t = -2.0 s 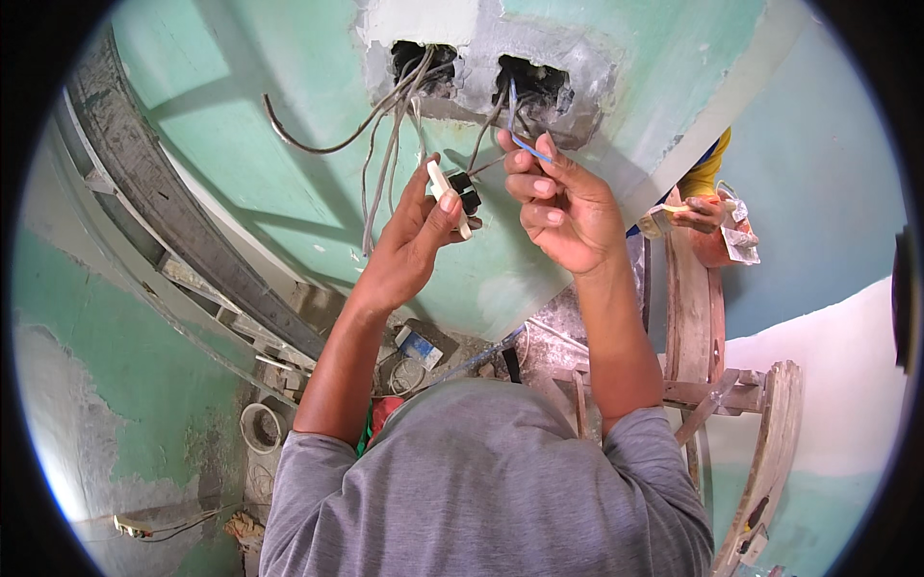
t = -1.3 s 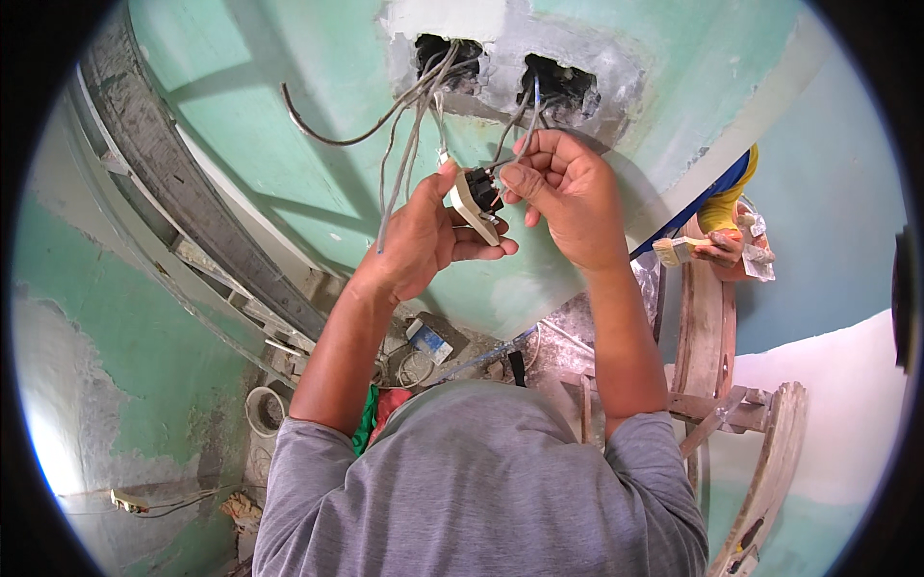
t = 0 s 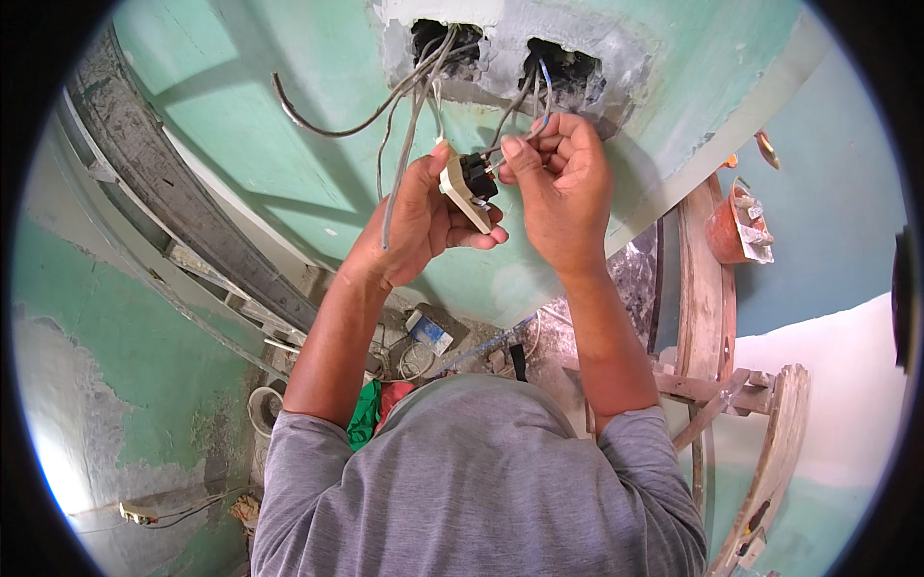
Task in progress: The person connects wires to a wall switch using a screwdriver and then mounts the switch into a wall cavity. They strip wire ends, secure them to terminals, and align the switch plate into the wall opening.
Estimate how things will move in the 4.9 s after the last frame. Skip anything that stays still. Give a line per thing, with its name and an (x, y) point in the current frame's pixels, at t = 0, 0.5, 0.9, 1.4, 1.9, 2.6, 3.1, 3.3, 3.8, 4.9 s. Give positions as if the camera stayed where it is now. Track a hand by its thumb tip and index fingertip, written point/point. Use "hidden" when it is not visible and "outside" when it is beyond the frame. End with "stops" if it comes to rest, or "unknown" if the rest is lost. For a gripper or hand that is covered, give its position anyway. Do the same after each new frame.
white double wall switch: (468, 188) (469, 187) (474, 187) (488, 188) (484, 189) (501, 186) (534, 193) (539, 189) (564, 192) (577, 198)
short blue and grey wires: (541, 115) (540, 118) (543, 115) (543, 119) (540, 119) (543, 113) (543, 113) (537, 105) (528, 95) (536, 87)
left hand: (438, 141)/(489, 167) (438, 139)/(493, 166) (444, 164)/(483, 162) (466, 172)/(493, 174) (477, 174)/(481, 172) (482, 185)/(499, 171) (469, 144)/(526, 157) (493, 127)/(562, 134) (515, 115)/(593, 122) (568, 116)/(602, 119)
right hand: (509, 140)/(532, 133) (508, 140)/(530, 135) (524, 134)/(530, 138) (521, 139)/(527, 141) (535, 136)/(525, 148) (526, 223)/(556, 191) (566, 216)/(590, 187) (576, 213)/(610, 182) (604, 206)/(635, 173) (584, 212)/(616, 165)

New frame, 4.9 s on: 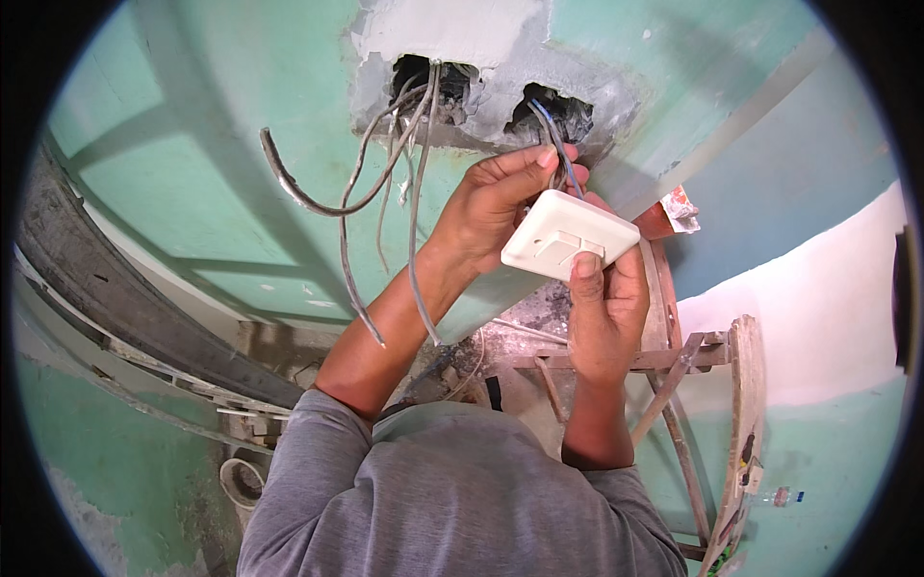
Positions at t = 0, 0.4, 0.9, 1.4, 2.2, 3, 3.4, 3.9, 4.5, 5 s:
white double wall switch: (569, 238) (569, 236) (567, 235) (552, 243) (534, 250) (539, 245) (542, 244) (575, 225) (598, 214) (614, 211)
short blue and grey wires: (557, 147) (563, 147) (563, 143) (553, 142) (538, 137) (541, 141) (542, 139) (536, 129) (533, 128) (537, 118)
left hand: (547, 154)/(573, 152) (550, 154)/(574, 152) (557, 142)/(578, 145) (556, 146)/(569, 156) (555, 160)/(557, 181) (554, 158)/(560, 172) (556, 158)/(557, 176) (554, 153)/(557, 175) (539, 169)/(530, 144) (553, 155)/(557, 137)
right hand: (583, 254)/(596, 200) (586, 254)/(586, 188) (578, 258)/(586, 187) (558, 262)/(577, 187) (533, 273)/(537, 215) (515, 262)/(520, 222) (525, 256)/(526, 221) (581, 223)/(570, 192) (601, 213)/(588, 176) (617, 222)/(595, 184)

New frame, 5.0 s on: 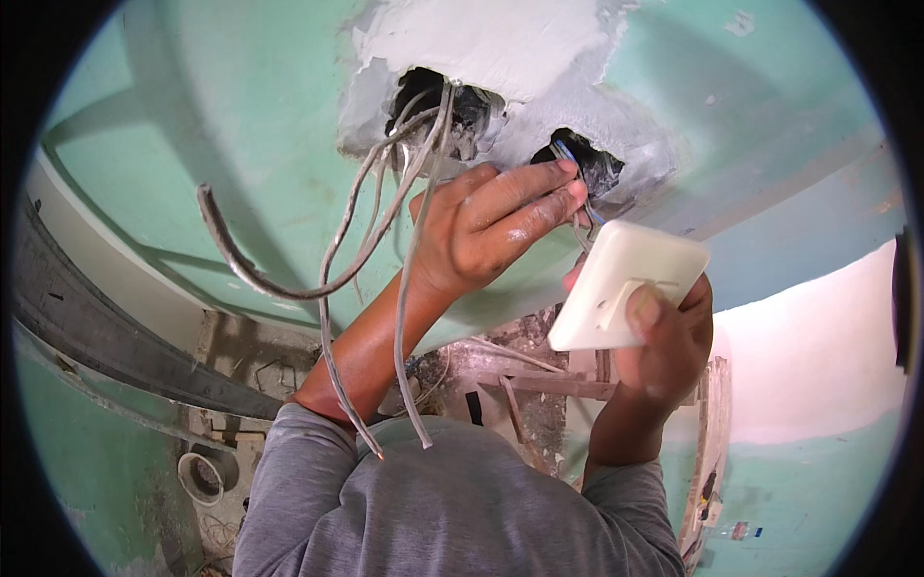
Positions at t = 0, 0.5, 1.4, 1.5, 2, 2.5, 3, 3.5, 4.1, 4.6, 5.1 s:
white double wall switch: (628, 286) (583, 318) (626, 244) (621, 251) (648, 205) (635, 245) (635, 245) (622, 241) (599, 258) (627, 237) (616, 238)
short blue and grey wires: (575, 180) (595, 204) (577, 206) (576, 208) (597, 180) (594, 200) (594, 202) (586, 192) (570, 199) (595, 192) (598, 197)
left hand: (566, 204)/(576, 188) (573, 181)/(591, 169) (555, 212)/(555, 185) (555, 215)/(553, 187) (563, 199)/(568, 178) (566, 212)/(564, 192) (563, 212)/(562, 193) (554, 211)/(563, 179) (559, 201)/(558, 185) (562, 205)/(565, 185) (570, 215)/(565, 190)
right hand: (631, 303)/(610, 249) (548, 337)/(562, 285) (655, 250)/(613, 202) (657, 250)/(614, 204) (691, 198)/(634, 148) (667, 251)/(636, 188) (669, 255)/(636, 190) (642, 262)/(620, 183) (604, 291)/(607, 197) (625, 258)/(689, 196) (584, 259)/(675, 190)

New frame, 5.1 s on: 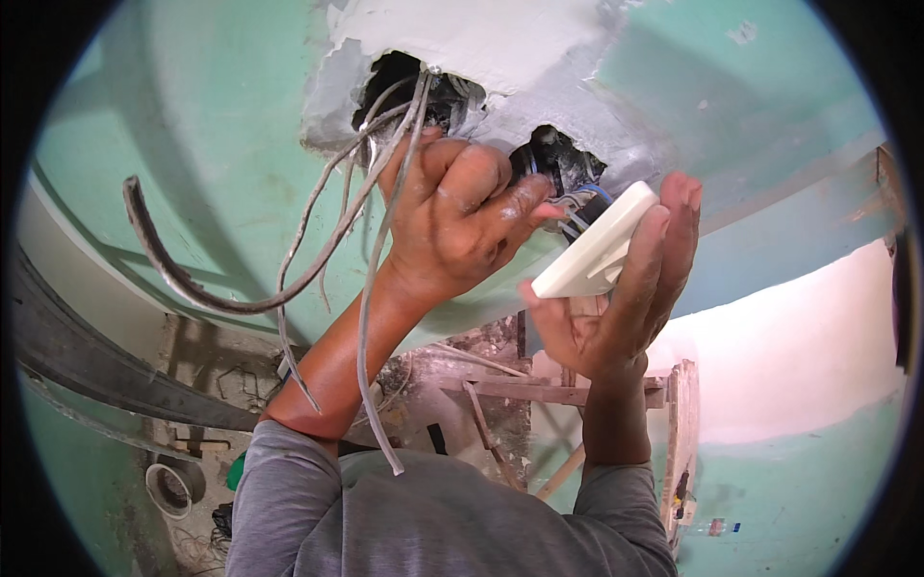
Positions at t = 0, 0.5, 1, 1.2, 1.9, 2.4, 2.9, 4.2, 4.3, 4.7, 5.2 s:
white double wall switch: (596, 242) (605, 232) (632, 199) (625, 206) (589, 236) (606, 210) (558, 229) (456, 217) (455, 216) (440, 189) (459, 163)
short blue and grey wires: (573, 199) (571, 194) (581, 173) (578, 177) (547, 188) (548, 190) hidden (529, 170) stops
left hand: (542, 217)/(538, 191) (545, 213)/(531, 187) (561, 198)/(541, 174) (558, 207)/(533, 181) (514, 205)/(526, 179) (539, 254)/(515, 190) (524, 252)/(509, 207) (425, 226)/(403, 169) (423, 230)/(396, 154) (409, 193)/(394, 120) (428, 145)/(417, 90)
right hand: (560, 265)/(663, 193) (547, 251)/(668, 191) (550, 236)/(699, 158) (549, 232)/(693, 154) (534, 267)/(657, 204) (655, 251)/(629, 196) (597, 243)/(533, 213) (514, 205)/(537, 211) (516, 202)/(534, 216) (520, 196)/(534, 212) (534, 188)/(549, 195)

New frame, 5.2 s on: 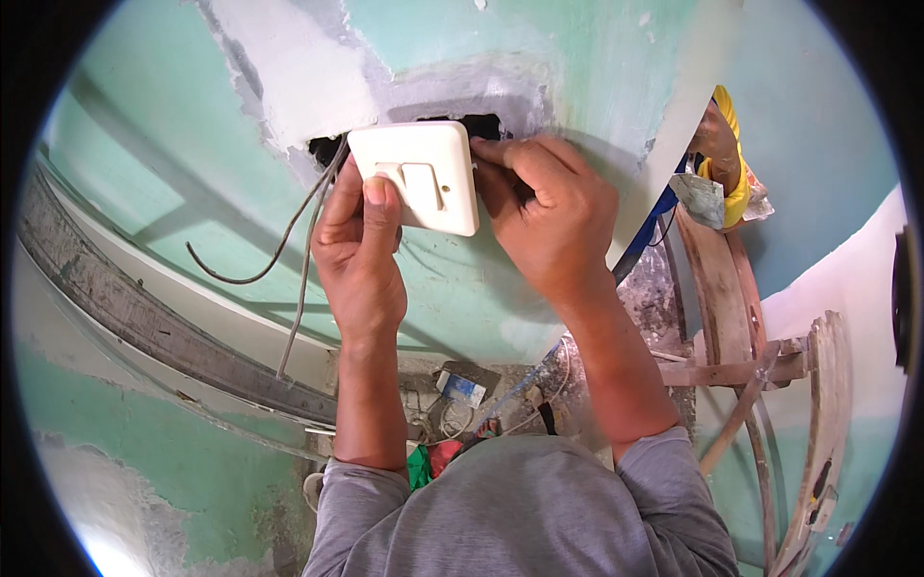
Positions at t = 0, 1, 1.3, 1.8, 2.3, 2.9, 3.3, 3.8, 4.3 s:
white double wall switch: (414, 177) (442, 194) (437, 199) (450, 196) (465, 194) (471, 162) (476, 154) (460, 152) (468, 149)
left hand: (366, 182)/(364, 144) (423, 212)/(399, 175) (421, 218)/(395, 182) (433, 228)/(401, 193) (446, 226)/(407, 190) (439, 190)/(415, 156) (426, 170)/(420, 145) (419, 159)/(418, 136) (427, 164)/(425, 138)
right hand: (485, 167)/(493, 167) (494, 221)/(514, 189) (478, 223)/(498, 188) (500, 203)/(504, 177) (509, 201)/(519, 181) (509, 172)/(520, 162) (513, 163)/(519, 154) (502, 156)/(512, 147) (505, 164)/(516, 154)

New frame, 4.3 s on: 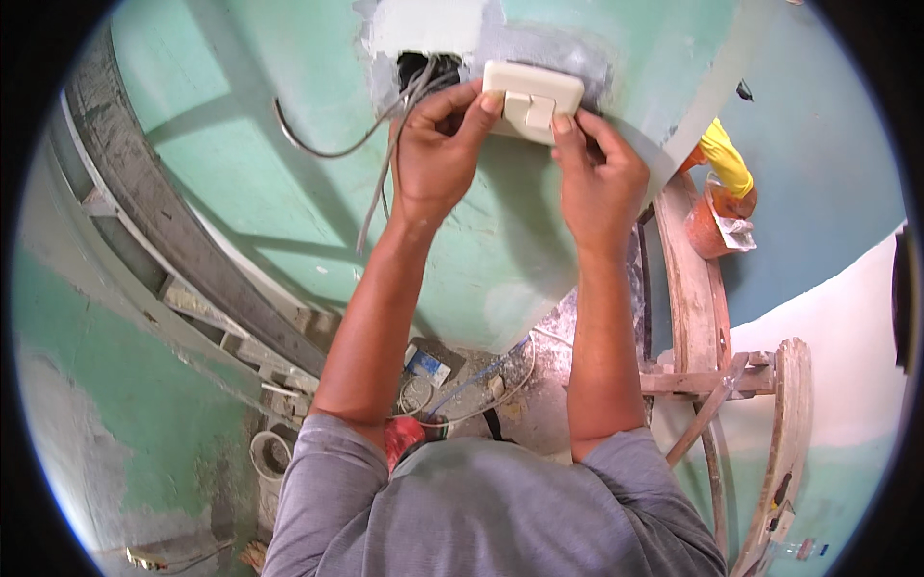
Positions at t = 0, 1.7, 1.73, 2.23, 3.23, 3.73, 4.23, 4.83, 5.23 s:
left hand: (496, 102)/(495, 85) (511, 94)/(502, 85) (511, 95)/(501, 85) (497, 104)/(486, 95) (508, 96)/(494, 94) (509, 92)/(497, 91) (508, 91)/(496, 90) (514, 99)/(490, 99) (515, 105)/(494, 99)
right hand: (559, 121)/(563, 119) (571, 113)/(578, 115) (571, 114)/(578, 116) (567, 112)/(575, 113) (574, 106)/(585, 123) (530, 122)/(539, 59) (544, 108)/(562, 51) (541, 105)/(580, 86) (543, 115)/(577, 92)

